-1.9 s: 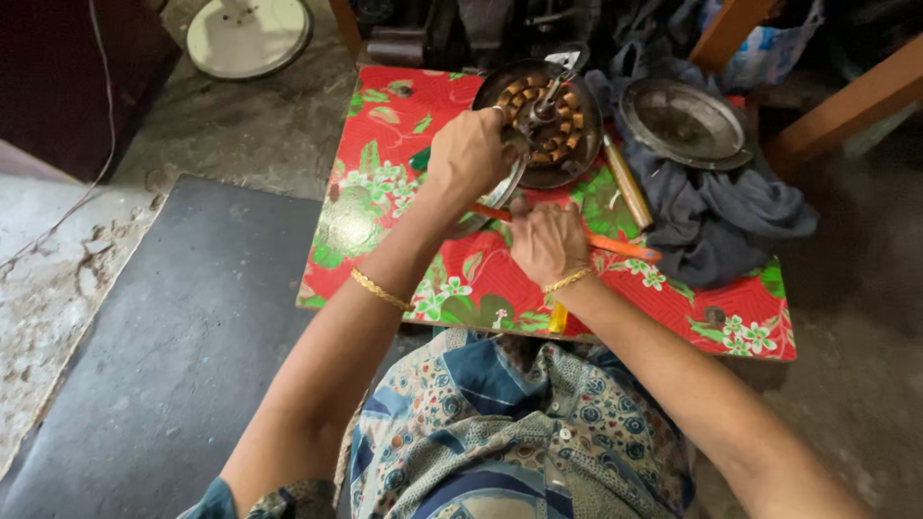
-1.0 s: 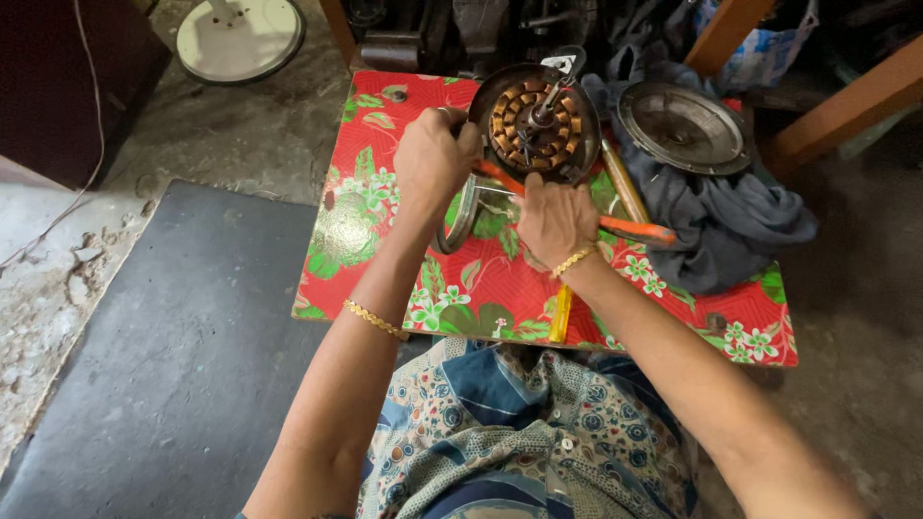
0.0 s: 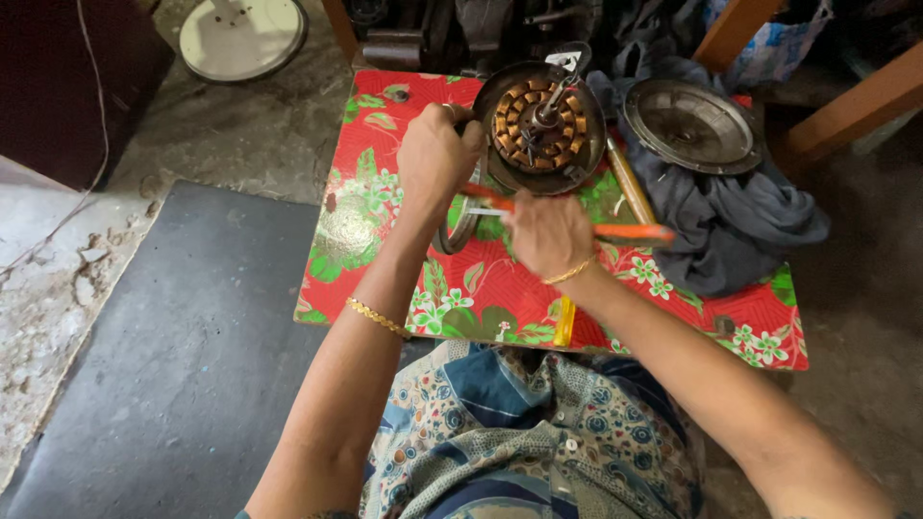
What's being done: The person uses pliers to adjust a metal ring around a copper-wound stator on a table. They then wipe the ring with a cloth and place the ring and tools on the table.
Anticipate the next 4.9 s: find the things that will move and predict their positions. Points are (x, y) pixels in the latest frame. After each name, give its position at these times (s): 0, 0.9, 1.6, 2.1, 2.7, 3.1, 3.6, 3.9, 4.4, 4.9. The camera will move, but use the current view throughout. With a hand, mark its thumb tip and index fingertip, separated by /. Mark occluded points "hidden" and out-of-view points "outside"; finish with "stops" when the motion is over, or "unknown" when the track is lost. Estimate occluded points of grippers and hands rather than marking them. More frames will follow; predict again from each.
right hand: (504, 214)/(528, 215) (510, 210)/(522, 207) (510, 219)/(527, 212) (510, 213)/(524, 214) (514, 209)/(530, 213) (512, 200)/(526, 205) (513, 210)/(528, 210) (518, 208)/(531, 198) (517, 201)/(532, 205) (513, 211)/(527, 206)

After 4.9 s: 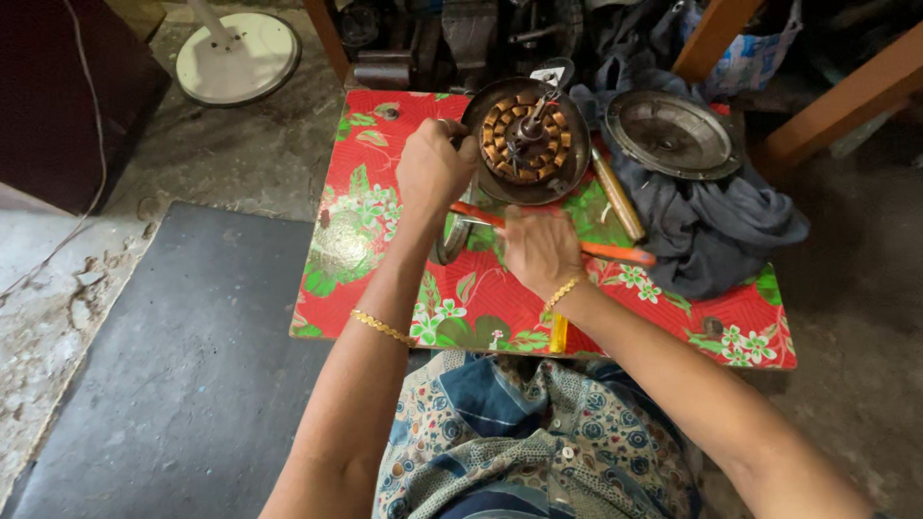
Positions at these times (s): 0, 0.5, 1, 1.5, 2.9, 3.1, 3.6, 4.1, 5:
orange-framed hacksaw: (554, 239) (564, 219) (550, 242) (561, 223) (554, 230) (556, 226) (555, 229) (564, 225) (567, 222)
left hand: (469, 134)/(458, 128) (471, 136)/(461, 130) (469, 133)/(458, 128) (468, 134)/(455, 127) (468, 133)/(459, 129) (465, 135)/(456, 130) (470, 135)/(460, 129) (480, 142)/(468, 131) (478, 153)/(466, 143)

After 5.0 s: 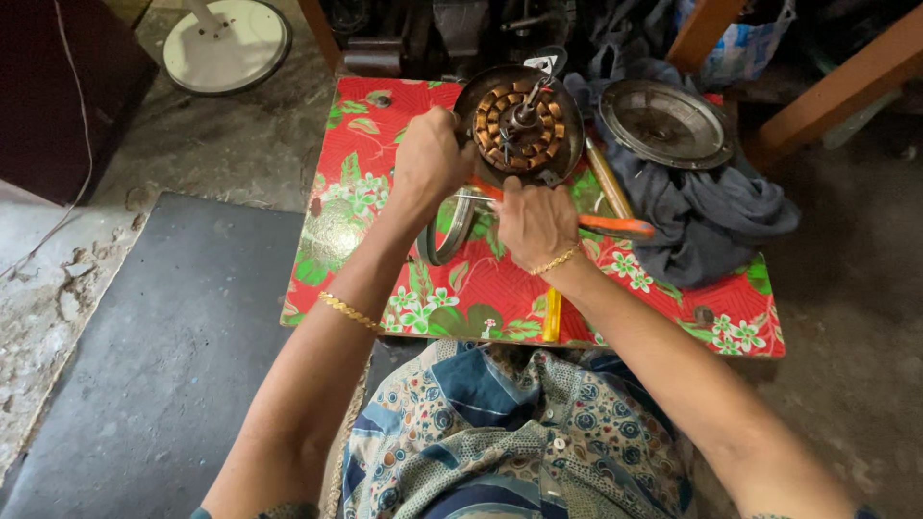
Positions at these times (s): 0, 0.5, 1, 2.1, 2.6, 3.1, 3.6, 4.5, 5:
orange-framed hacksaw: (558, 216) (564, 226) (563, 215) (559, 238) (561, 221) (556, 242) (565, 227) (560, 247) (564, 233)
left hand: (468, 146)/(457, 136) (475, 136)/(463, 127) (476, 131)/(465, 122) (479, 132)/(465, 122) (482, 138)/(460, 126) (478, 133)/(456, 120) (482, 138)/(461, 126) (489, 147)/(468, 131) (456, 187)/(445, 155)
right hand: (495, 203)/(513, 201) (510, 214)/(523, 198) (507, 208)/(522, 211) (499, 216)/(517, 217) (506, 219)/(519, 218) (500, 226)/(518, 224) (506, 224)/(522, 225) (502, 234)/(516, 239) (501, 219)/(518, 215)

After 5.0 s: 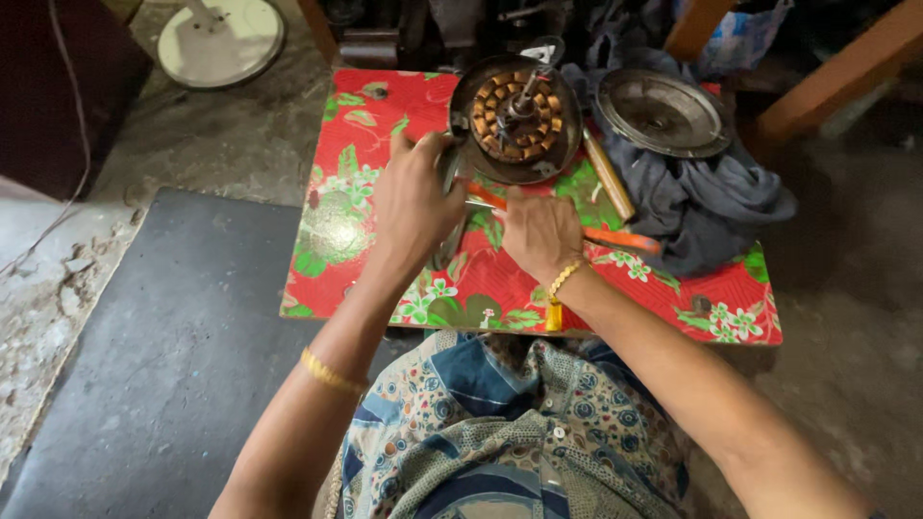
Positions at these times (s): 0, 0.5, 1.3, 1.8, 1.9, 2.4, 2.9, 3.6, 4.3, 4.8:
left hand: (454, 179)/(443, 148) (474, 135)/(462, 126) (484, 127)/(467, 133) (485, 131)/(466, 137) (482, 131)/(465, 135) (484, 128)/(467, 130) (482, 130)/(463, 134) (484, 127)/(465, 129) (487, 130)/(470, 125) (447, 177)/(430, 143)
right hand: (500, 212)/(517, 209) (499, 223)/(515, 220) (492, 218)/(515, 220) (500, 214)/(518, 215) (494, 214)/(513, 215) (499, 221)/(514, 225) (493, 219)/(511, 225) (492, 224)/(510, 227) (500, 218)/(518, 220) (499, 209)/(514, 213)

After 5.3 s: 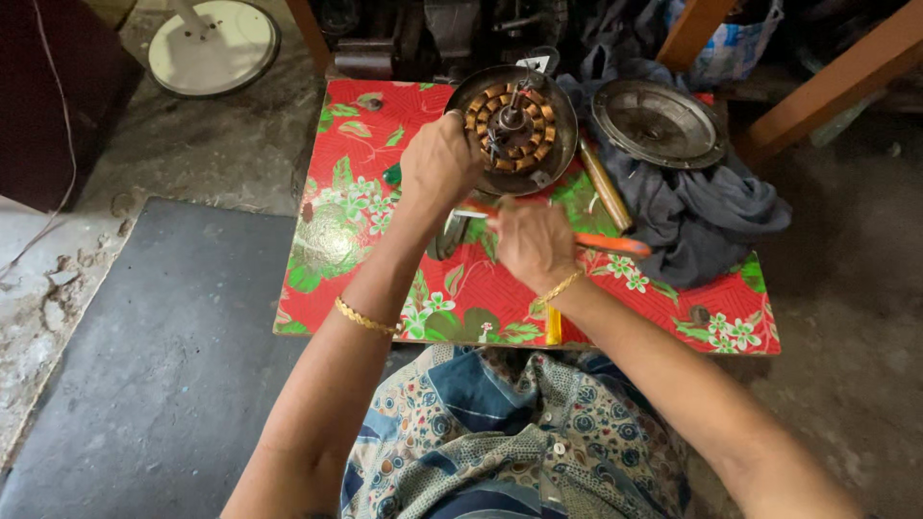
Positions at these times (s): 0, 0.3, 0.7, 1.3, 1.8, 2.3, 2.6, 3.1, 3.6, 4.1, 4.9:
orange-framed hacksaw: (554, 234) (550, 240) (558, 222) (553, 249) (567, 213) (557, 244) (558, 241) (561, 224) (557, 242) (562, 225) (553, 237)
left hand: (473, 126)/(464, 132) (468, 131)/(461, 131) (465, 134)/(459, 135) (475, 137)/(461, 140) (477, 134)/(466, 132) (484, 132)/(465, 134) (479, 134)/(459, 134) (480, 130)/(461, 134) (481, 129)/(460, 132) (459, 209)/(440, 170) (463, 134)/(447, 147)

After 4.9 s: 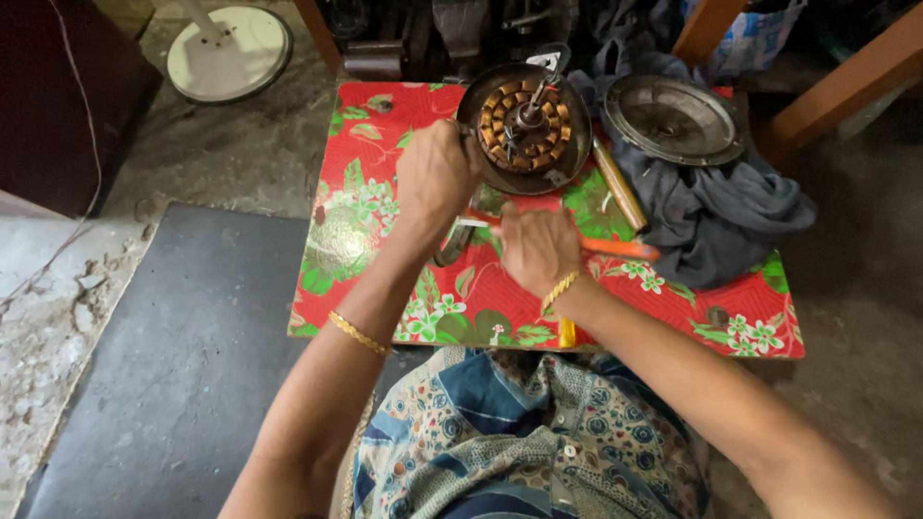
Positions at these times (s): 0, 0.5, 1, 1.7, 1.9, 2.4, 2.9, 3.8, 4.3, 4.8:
left hand: (466, 136)/(451, 149) (469, 132)/(455, 143) (464, 128)/(448, 131) (470, 132)/(458, 130) (471, 130)/(455, 131) (474, 131)/(459, 128) (476, 133)/(457, 128) (438, 197)/(425, 173) (479, 143)/(456, 123) (472, 133)/(467, 119)
right hand: (495, 229)/(509, 222) (491, 230)/(505, 230) (498, 221)/(515, 222) (496, 221)/(514, 225) (498, 229)/(518, 232) (494, 223)/(515, 231) (489, 240)/(514, 242) (496, 220)/(512, 217) (496, 237)/(514, 229) (497, 225)/(516, 224)

